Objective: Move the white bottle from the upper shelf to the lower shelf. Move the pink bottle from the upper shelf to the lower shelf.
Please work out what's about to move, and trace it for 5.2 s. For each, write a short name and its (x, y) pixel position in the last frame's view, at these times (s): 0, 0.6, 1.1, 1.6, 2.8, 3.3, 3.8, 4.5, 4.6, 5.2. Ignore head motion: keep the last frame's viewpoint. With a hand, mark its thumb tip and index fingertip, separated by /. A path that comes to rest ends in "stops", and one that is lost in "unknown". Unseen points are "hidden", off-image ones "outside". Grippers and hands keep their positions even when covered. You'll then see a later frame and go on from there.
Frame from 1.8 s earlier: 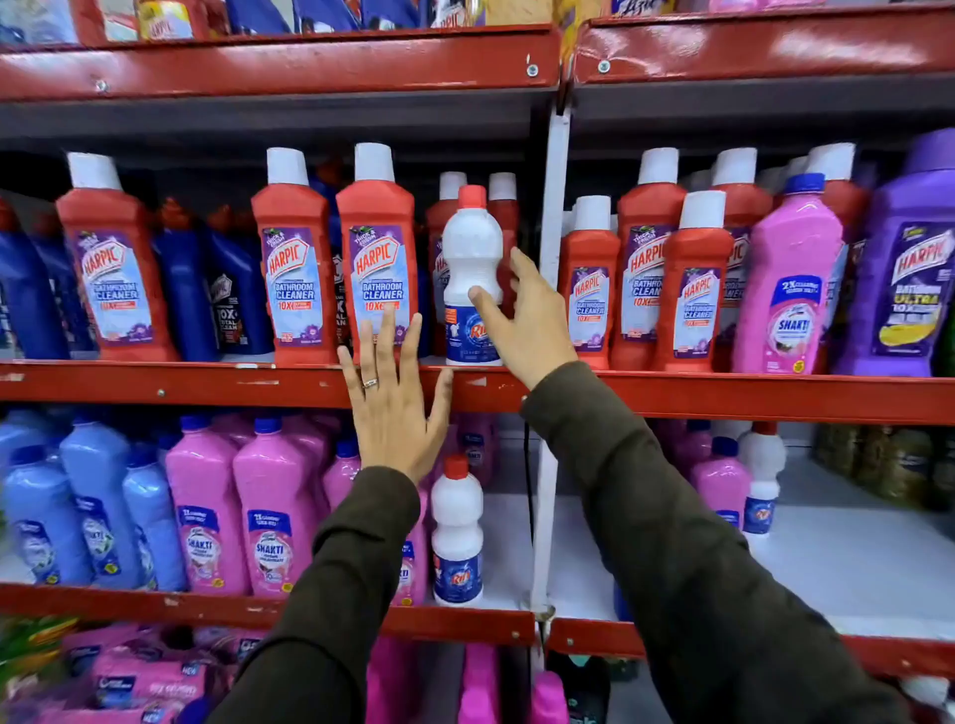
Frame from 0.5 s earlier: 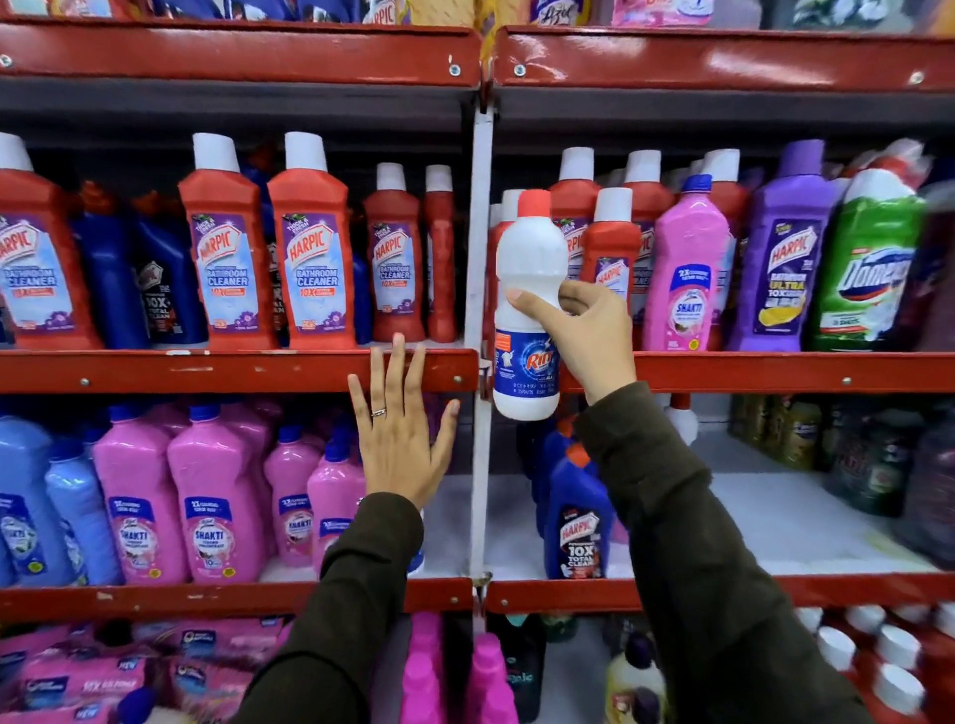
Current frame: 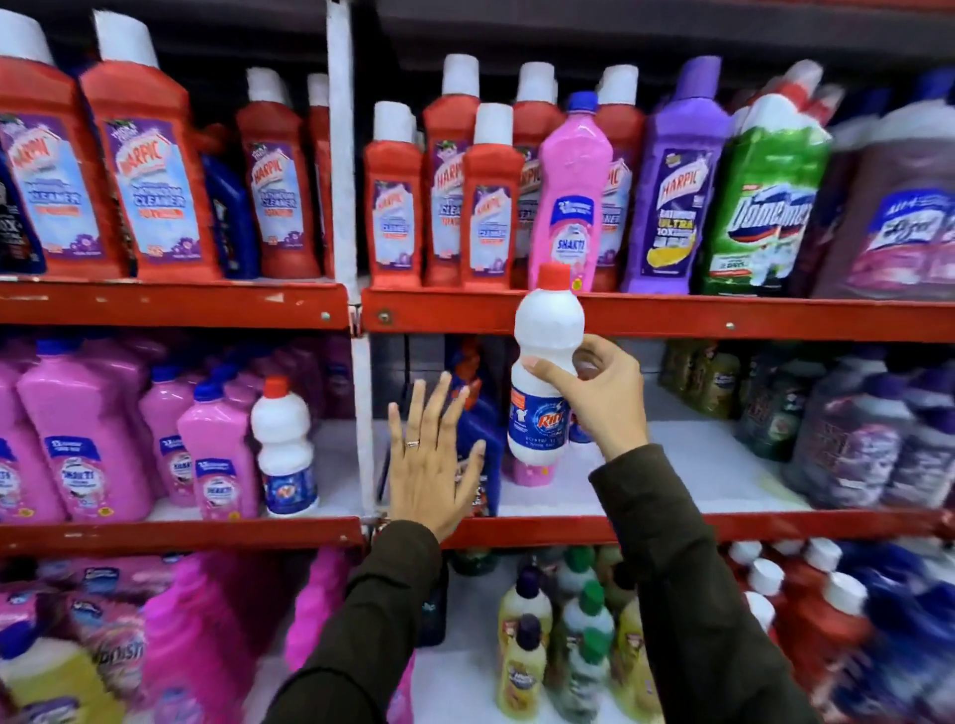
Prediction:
white bottle with red cap: (545, 367) (623, 426) (608, 419) (607, 417) (598, 411) stops
white bottle with red cap: (284, 449) (284, 449) (284, 449) (284, 449) (284, 449) (275, 445) (277, 437) (393, 468) (432, 470) (617, 437)
left hand: (475, 438)/(459, 385) (582, 499)/(556, 458) (578, 499)/(552, 456) (579, 499)/(555, 459) (308, 532)/(298, 489) (231, 525)/(190, 516) (229, 524)/(193, 519) (375, 568)/(360, 516) (412, 563)/(399, 510) (470, 537)/(425, 511)
right hand: (531, 363)/(554, 346) (613, 432)/(631, 412) (600, 424)/(615, 405) (598, 425)/(612, 407) (360, 485)/(366, 458) (260, 455)/(294, 436) (273, 441)/(307, 421) (394, 468)/(417, 445) (430, 468)/(452, 444) (600, 443)/(618, 419)

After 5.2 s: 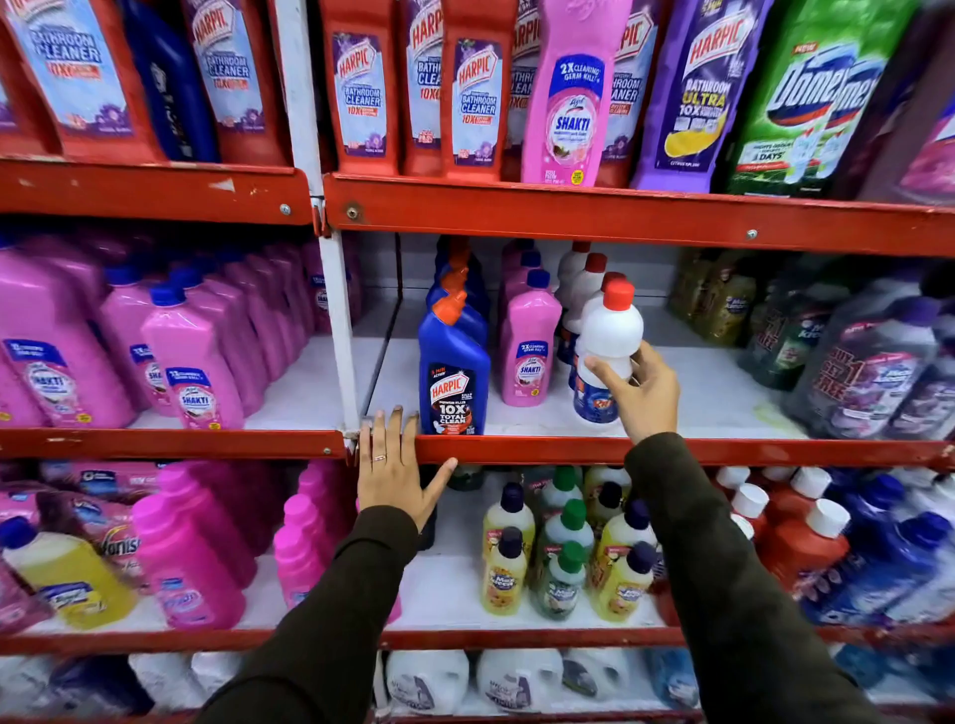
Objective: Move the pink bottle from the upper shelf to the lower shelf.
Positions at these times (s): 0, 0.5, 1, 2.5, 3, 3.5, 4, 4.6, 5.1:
white bottle with red cap: (606, 352) (620, 366) stops
pink Shakti bottle with blue cap: (575, 82) (575, 82) (575, 82) (597, 14) (572, 190) (544, 334) (540, 363) stops
left hand: (452, 453)/(408, 426) (458, 454)/(407, 421) (440, 435)/(404, 393) (440, 227)/(402, 149) (423, 334)/(401, 269) (434, 414)/(397, 368) (441, 430)/(407, 395) (431, 411)/(408, 378) (423, 378)/(420, 354)
right hand: (590, 362)/(613, 338) (609, 372)/(626, 351) (596, 373)/(650, 329) (531, 30)/(615, 22) (516, 211)/(596, 183) (504, 354)/(561, 327) (505, 381)/(553, 359) (520, 386)/(569, 354) (482, 380)/(476, 367)

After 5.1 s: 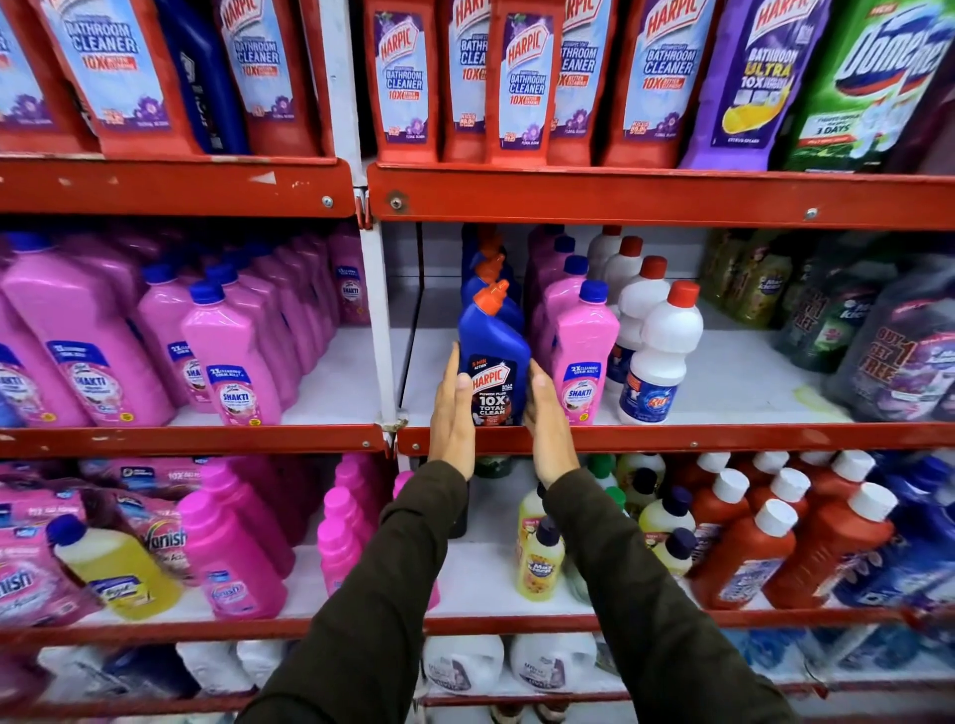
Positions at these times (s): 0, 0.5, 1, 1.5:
left hand: (467, 371)/(459, 346) (484, 393)/(459, 363) (560, 360)/(562, 352) (571, 381)/(553, 358)
right hand: (529, 372)/(517, 358) (572, 392)/(581, 369) (628, 369)/(601, 358) (641, 385)/(620, 369)

